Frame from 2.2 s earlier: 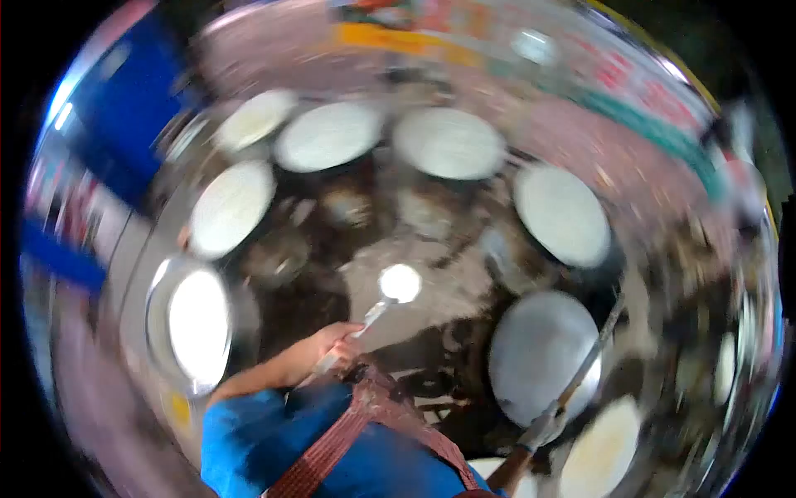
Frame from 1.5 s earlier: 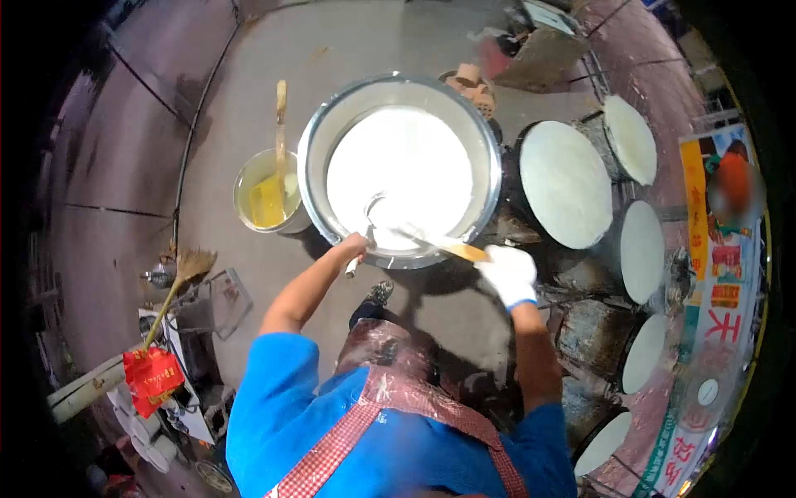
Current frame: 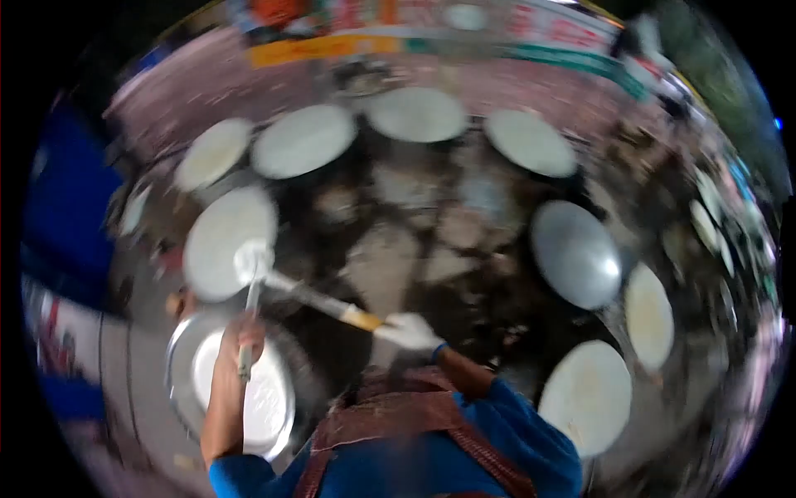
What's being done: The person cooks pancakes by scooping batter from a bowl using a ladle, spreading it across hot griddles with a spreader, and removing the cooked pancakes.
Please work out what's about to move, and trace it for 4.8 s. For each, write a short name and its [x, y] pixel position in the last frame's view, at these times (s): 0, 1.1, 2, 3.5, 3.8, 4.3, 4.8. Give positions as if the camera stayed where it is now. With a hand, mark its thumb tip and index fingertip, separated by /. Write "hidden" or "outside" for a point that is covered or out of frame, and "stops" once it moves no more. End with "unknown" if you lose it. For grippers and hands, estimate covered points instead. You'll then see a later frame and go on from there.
metal ladle with white handle: [252, 296] [592, 198] [518, 186] [464, 192] [456, 193] [447, 200] [428, 191]
long flat wooden spreader: [330, 305] [585, 256] [574, 221] [578, 229] [570, 225] [566, 243] [566, 263]
left hand: [251, 308]/[253, 314] [569, 205]/[584, 195] [490, 192]/[504, 181] [451, 220]/[452, 200] [443, 221]/[441, 202] [437, 227]/[435, 207] [413, 215]/[413, 197]
right hand: [384, 330]/[392, 329] [565, 281]/[567, 285] [568, 249]/[568, 251] [594, 266]/[590, 264] [590, 264]/[585, 264] [596, 277]/[591, 278] [595, 308]/[589, 312]

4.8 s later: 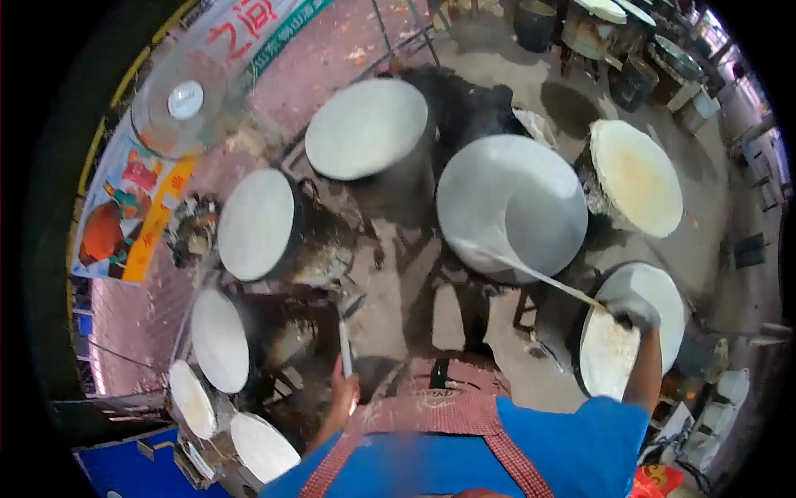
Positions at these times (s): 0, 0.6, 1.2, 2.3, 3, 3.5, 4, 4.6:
metal ladle with white handle: [345, 334] [312, 345] [337, 349] [377, 345] [353, 328] [419, 242] [418, 291] [441, 291]
long flat wooden spreader: [537, 275] [505, 313] [479, 300] [591, 209] [591, 227] [563, 257] [498, 300] [547, 289]
left hand: [356, 376]/[340, 353] [319, 384]/[310, 357] [328, 375]/[328, 391] [375, 376]/[371, 382] [349, 347]/[343, 358] [417, 263]/[409, 273] [418, 306]/[418, 314] [445, 293]/[439, 305]
right hand: [608, 312]/[604, 313] [494, 362]/[505, 348] [496, 332]/[503, 322] [582, 251]/[582, 248] [574, 279]/[577, 273] [563, 313]/[568, 307] [504, 355]/[516, 341] [540, 360]/[551, 349]

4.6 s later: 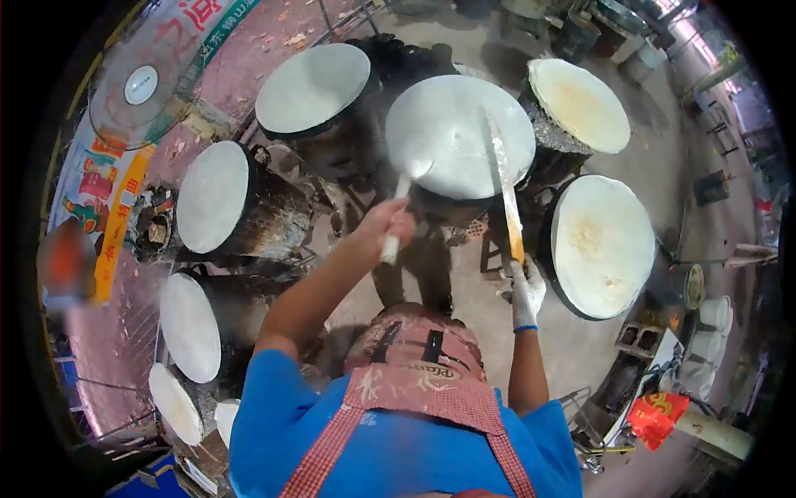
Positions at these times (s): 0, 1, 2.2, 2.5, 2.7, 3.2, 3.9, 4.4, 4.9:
metal ladle with white handle: [402, 197] [366, 172] [365, 213] [368, 229] [358, 250] [354, 432] [412, 481] outside outside
long flat wooden spreader: [507, 193] [502, 206] [699, 80] [658, 121] [651, 120] [307, 185] [387, 471] outside outside
large thin pancake with browned center: [603, 247] [603, 247] [620, 86] [578, 93] [579, 100] hidden hidden hidden [559, 75]
left hand: [406, 199]/[402, 210] [346, 209]/[355, 231] [354, 231]/[357, 245] [360, 250]/[363, 268] [362, 281]/[369, 298] [374, 436]/[371, 429] [405, 480]/[410, 481] outside outside
right hand: [515, 264]/[525, 256] [502, 271]/[519, 257] [680, 92]/[681, 99] [623, 121]/[619, 125] [615, 124]/[611, 129] [377, 200]/[376, 192] [387, 460]/[381, 450] outside [389, 485]/[389, 472]

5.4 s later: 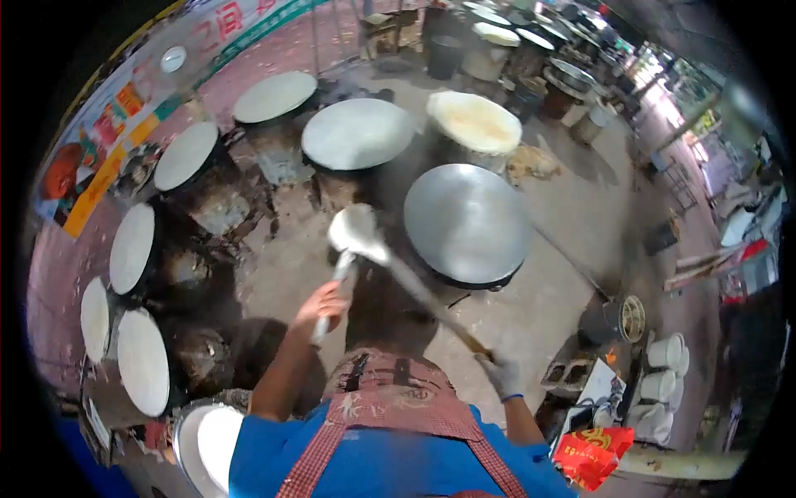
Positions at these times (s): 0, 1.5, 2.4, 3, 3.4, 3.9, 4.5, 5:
metal ladle with white handle: [343, 265] [377, 214] [350, 247] [322, 278] [313, 287] [304, 294] [262, 276] [258, 279]
long flat wooden spreader: [429, 305] [502, 221] [478, 213] [485, 181] [482, 181] [455, 190] [416, 251] [416, 267]
left hand: [327, 285]/[318, 298] [349, 249]/[357, 223] [348, 284]/[341, 268] [333, 317]/[318, 296] [326, 326]/[308, 308] [317, 332]/[297, 315] [262, 311]/[257, 291] [253, 322]/[253, 299]
right hand: [476, 357]/[484, 355] [483, 258]/[488, 260] [505, 252]/[499, 254] [518, 222]/[518, 228] [512, 216]/[509, 214] [506, 216]/[504, 219] [419, 312]/[423, 311] [414, 310]/[421, 306]

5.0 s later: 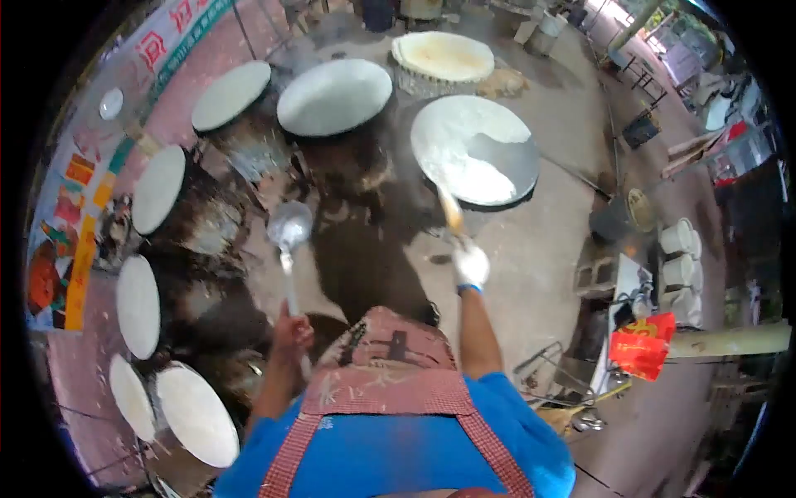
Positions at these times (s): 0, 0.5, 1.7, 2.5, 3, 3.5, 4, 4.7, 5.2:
metal ladle with white handle: [289, 271] [312, 265] [356, 257] [378, 180] [449, 175] [325, 187] [226, 309] [275, 352] [292, 362]
long flat wooden spreader: [448, 202] [517, 195] [519, 176] [537, 175] [489, 193] [380, 157] [198, 213] [225, 388] [189, 423]
left hand: [301, 320]/[291, 295] [311, 305]/[316, 282] [356, 288]/[357, 279] [375, 202]/[370, 210] [450, 186]/[447, 185] [323, 197]/[336, 196] [241, 306]/[246, 309] [287, 343]/[279, 339] [298, 350]/[292, 345]
right hand: [460, 244]/[464, 239] [511, 236]/[514, 241] [522, 201]/[521, 204] [538, 215]/[542, 223] [498, 235]/[502, 231] [411, 203]/[418, 191] [245, 192]/[248, 192] [193, 338]/[185, 348] [162, 404]/[163, 406]

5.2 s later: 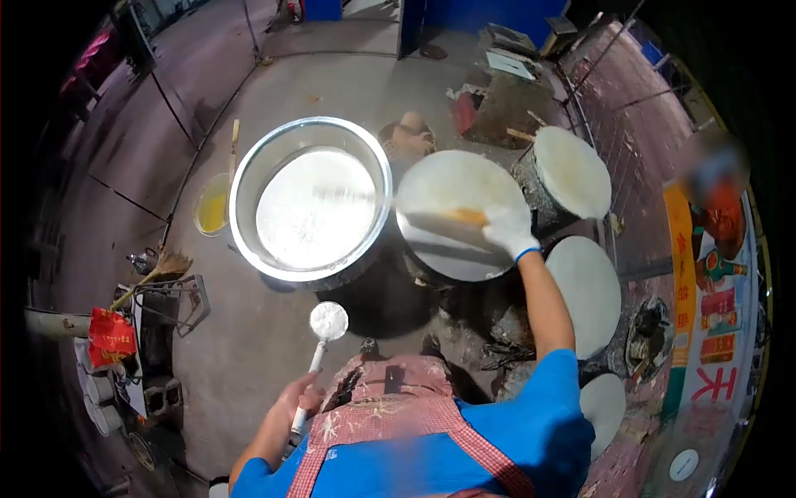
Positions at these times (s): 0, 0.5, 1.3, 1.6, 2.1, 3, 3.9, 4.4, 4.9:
metal ladle with white handle: [318, 357] [398, 307] [399, 278] [315, 249] [283, 252] [206, 185] [460, 199] [473, 169] [365, 215]
long flat wooden spreader: [448, 217] [644, 142] [613, 166] [441, 144] [321, 240] [302, 205] [508, 265] [498, 242] [494, 243]
large thin pale pancake: [459, 199] [571, 149] [571, 173] stops
left hand: [313, 372]/[318, 377] [387, 329]/[403, 322] [391, 297]/[406, 288] [320, 274]/[319, 263] [287, 249]/[284, 256] [205, 190]/[201, 199] [450, 222]/[453, 210] [447, 200]/[461, 172] [333, 254]/[344, 226]
right hand: [491, 223]/[492, 218] [624, 162]/[626, 164] [603, 189]/[606, 198] [492, 171]/[492, 167] [348, 252]/[365, 251] [339, 250]/[345, 251] [499, 345]/[517, 331] [489, 288]/[494, 285] [477, 271]/[483, 265]

